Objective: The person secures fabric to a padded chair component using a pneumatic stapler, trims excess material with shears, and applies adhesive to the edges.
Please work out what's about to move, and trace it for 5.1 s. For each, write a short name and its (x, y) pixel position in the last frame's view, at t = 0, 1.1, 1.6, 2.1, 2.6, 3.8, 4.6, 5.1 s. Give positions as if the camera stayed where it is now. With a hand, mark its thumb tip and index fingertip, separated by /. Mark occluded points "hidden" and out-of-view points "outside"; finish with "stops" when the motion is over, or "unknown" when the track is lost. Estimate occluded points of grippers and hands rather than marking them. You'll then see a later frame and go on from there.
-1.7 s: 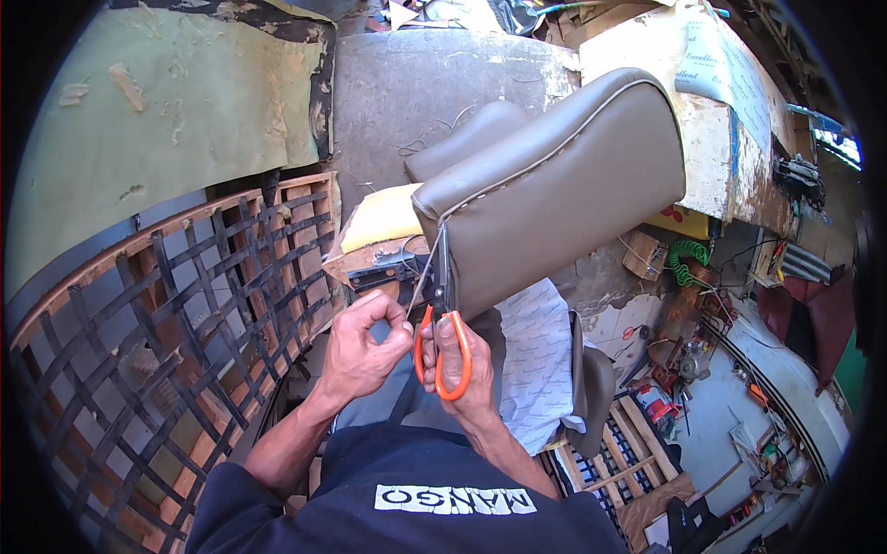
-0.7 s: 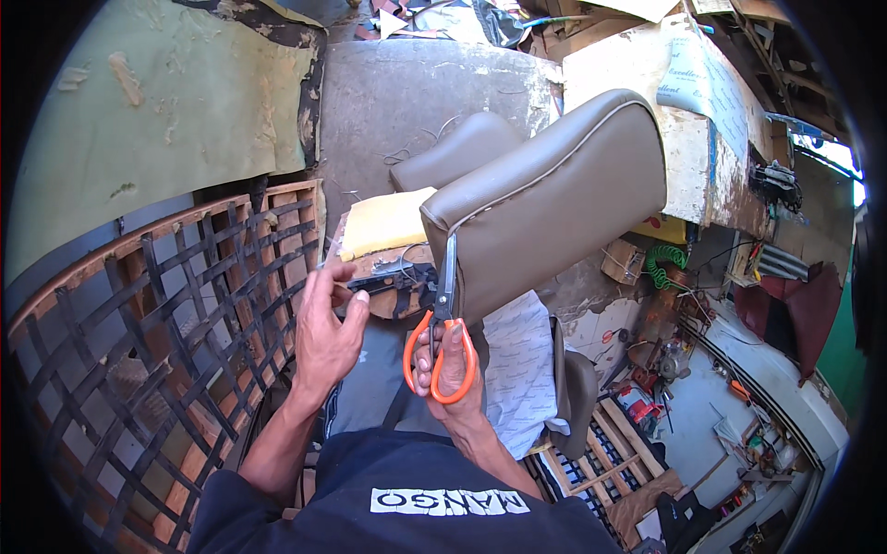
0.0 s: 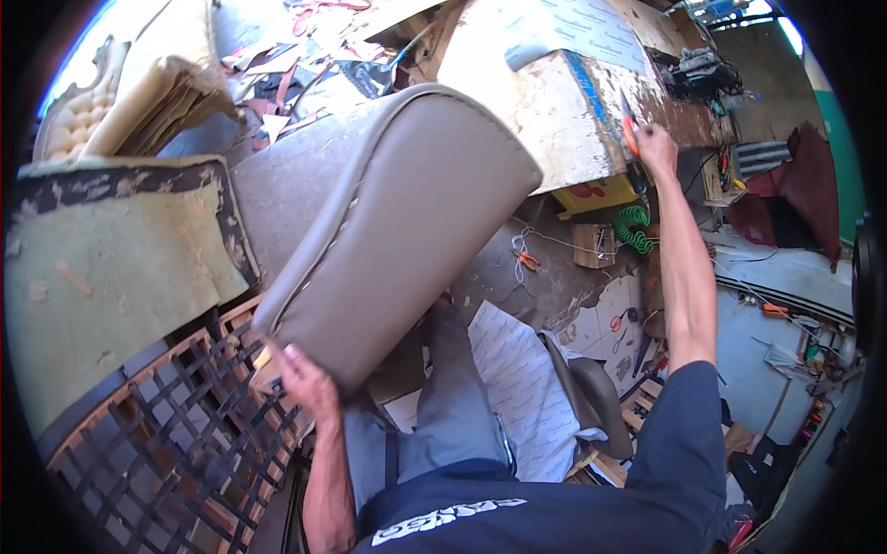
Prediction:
orange-handled shears: (629, 127) (621, 102) stops
brown padded chair component: (399, 229) (378, 258) (327, 290) (346, 305) (352, 306) (329, 280) (340, 281) (336, 288)
blue pneumatic stapler: hidden (589, 231) (349, 315) (327, 286) (322, 300) (343, 310) (358, 334) (362, 334)
left hand: (289, 346)/(263, 333) (286, 354)/(263, 348) (298, 339)/(270, 334) (312, 334)/(274, 334) (317, 334)/(274, 336) (342, 334)/(309, 352) (342, 349)/(316, 346) (345, 358)/(316, 358)
right hand: (632, 125)/(642, 130) (590, 236)/(593, 236) (398, 327)/(349, 311) (369, 307)/(350, 291) (357, 324)/(353, 308) (379, 320)/(342, 308) (394, 350)/(358, 336) (400, 355)/(363, 333)

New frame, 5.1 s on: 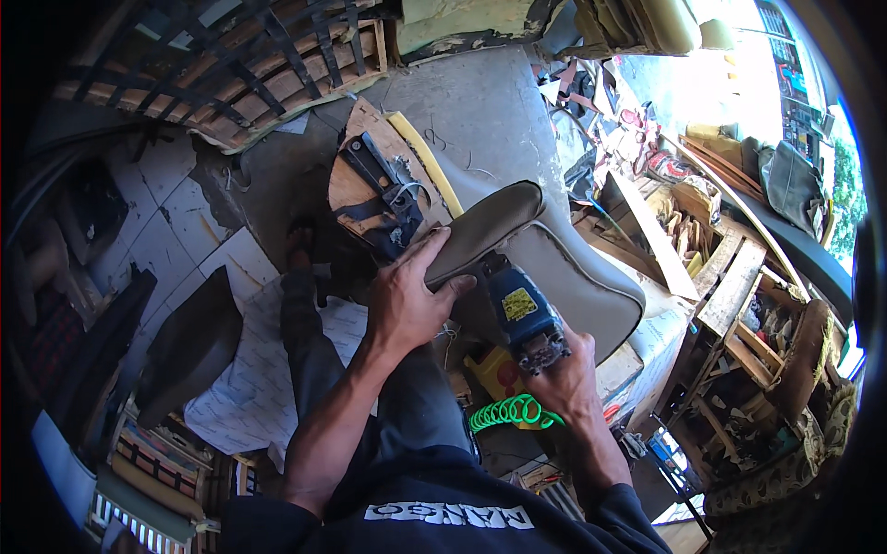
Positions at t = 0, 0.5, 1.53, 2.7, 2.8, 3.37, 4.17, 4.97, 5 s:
brown padded chair component: (547, 270) (538, 262) (532, 270) (535, 300) (554, 314) (626, 348) (511, 281) (500, 363) (499, 365)
blue pneumatic stapler: (523, 310) (512, 326) (484, 337) (480, 334) (512, 358) (620, 406) stops
left hand: (466, 275)/(446, 226) (458, 276)/(452, 235) (437, 289)/(446, 238) (431, 289)/(440, 229) (429, 290)/(439, 227) (459, 243)/(464, 181) (452, 167)/(449, 109) (365, 377)/(349, 332) (361, 383)/(345, 340)
right hand: (512, 355)/(522, 311) (500, 365)/(511, 323) (470, 369)/(488, 330) (464, 373)/(477, 338) (494, 391)/(507, 360) (613, 412)/(630, 410) (526, 433)/(536, 430) (448, 442)/(451, 430) (450, 441)/(453, 429)

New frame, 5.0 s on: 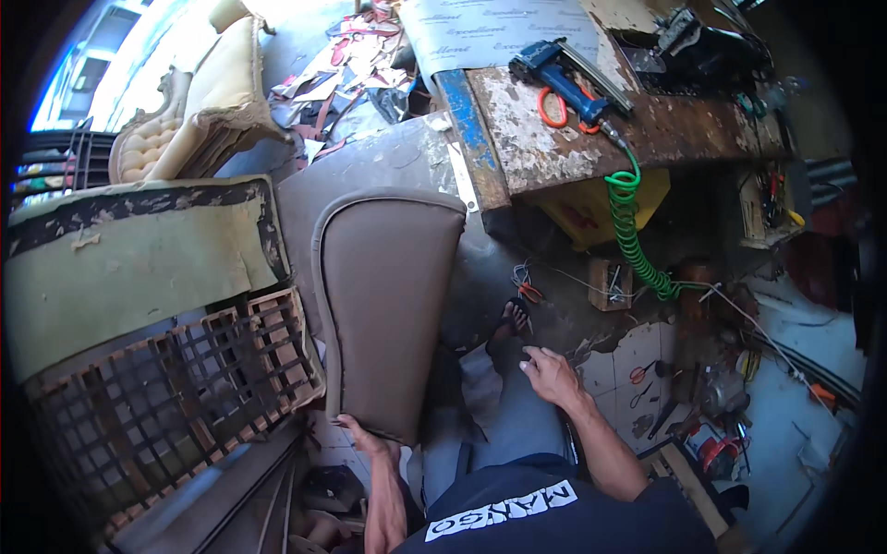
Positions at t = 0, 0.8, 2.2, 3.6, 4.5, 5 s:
brown padded chair component: (384, 307) (409, 297) hidden (400, 306) stops
left hand: (336, 418)/(353, 402) (380, 400)/(381, 396) (661, 353)/(652, 335) (636, 368)/(631, 366) (705, 392)/(696, 384) (757, 436)/(772, 411)
right hand: (525, 366)/(526, 350) (580, 401)/(583, 390) (761, 376)/(760, 377) unknown

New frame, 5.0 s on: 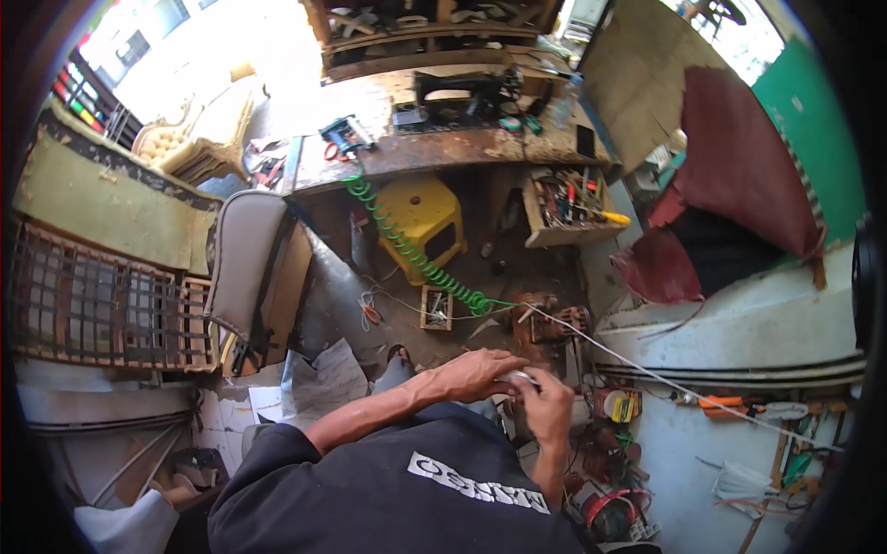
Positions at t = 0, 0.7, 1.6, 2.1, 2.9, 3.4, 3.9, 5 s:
small white glue bottle: (524, 379) (364, 291) (278, 226) (300, 191) (334, 196) (296, 198) (316, 200) (263, 205)
left hand: (511, 395)/(529, 365) (372, 299)/(371, 291) (286, 220)/(296, 225) (313, 182)/(321, 190) (354, 183)/(361, 192) (302, 180)/(328, 186) (327, 183)/(342, 185) (236, 217)/(236, 202)
right hand: (516, 378)/(519, 371) (370, 273)/(372, 271) (323, 207)/(342, 192) (365, 166)/(360, 163) (407, 183)/(372, 170) (348, 193)/(344, 191) (329, 219)/(331, 201) (259, 207)/(266, 206)

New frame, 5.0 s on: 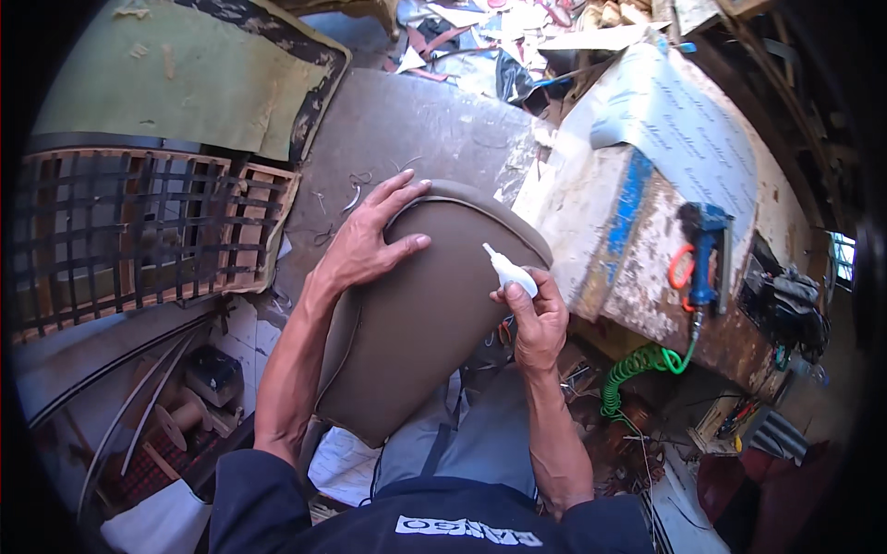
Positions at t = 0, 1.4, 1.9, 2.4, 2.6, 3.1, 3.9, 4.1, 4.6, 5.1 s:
brown padded chair component: (423, 305) (365, 266) (367, 264) (363, 259) (362, 260) (359, 256) stops
small white glue bottle: (513, 273) (362, 149) (363, 147) (376, 145) (382, 147) (381, 147) (398, 150) (409, 152) (432, 152) (424, 153)
left hand: (422, 238)/(426, 185) (327, 145)/(338, 131) (329, 147)/(336, 132) (315, 140)/(337, 130) (311, 137)/(336, 132) (302, 139)/(338, 135) (311, 150)/(340, 141) (311, 150)/(339, 141) (315, 153)/(340, 141) (317, 152)/(335, 129)
right hand: (509, 285)/(513, 270) (355, 156)/(369, 141) (357, 153)/(370, 139) (369, 149)/(383, 144) (376, 150)/(390, 147) (374, 150)/(387, 145) (391, 153)/(405, 150) (402, 154)/(415, 153) (438, 151)/(437, 153) unknown

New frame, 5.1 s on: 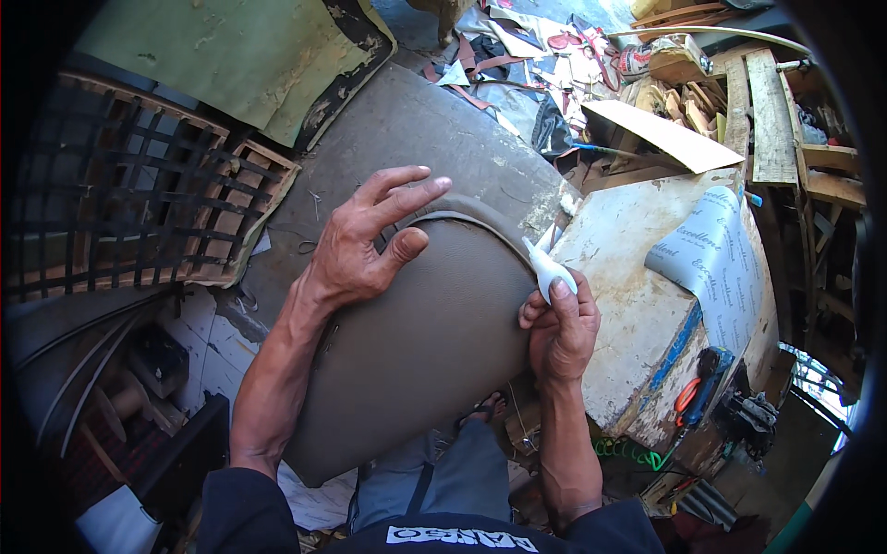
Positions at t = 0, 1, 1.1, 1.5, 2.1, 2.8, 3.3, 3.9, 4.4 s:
brown padded chair component: (413, 339) (403, 336) (401, 336) (408, 336) (411, 337) (429, 346) (433, 350) (422, 354) (414, 353)
small white glue bottle: (540, 268) (520, 263) (529, 263) (561, 279) (557, 277) (562, 294) (555, 308) (533, 306) (525, 291)
left hand: (437, 241)/(445, 195) (422, 192)/(471, 214) (422, 189)/(471, 214) (435, 202)/(464, 221) (429, 206)/(458, 209) (438, 247)/(453, 226) (456, 234)/(465, 217) (491, 245)/(497, 238) (503, 221)/(492, 221)

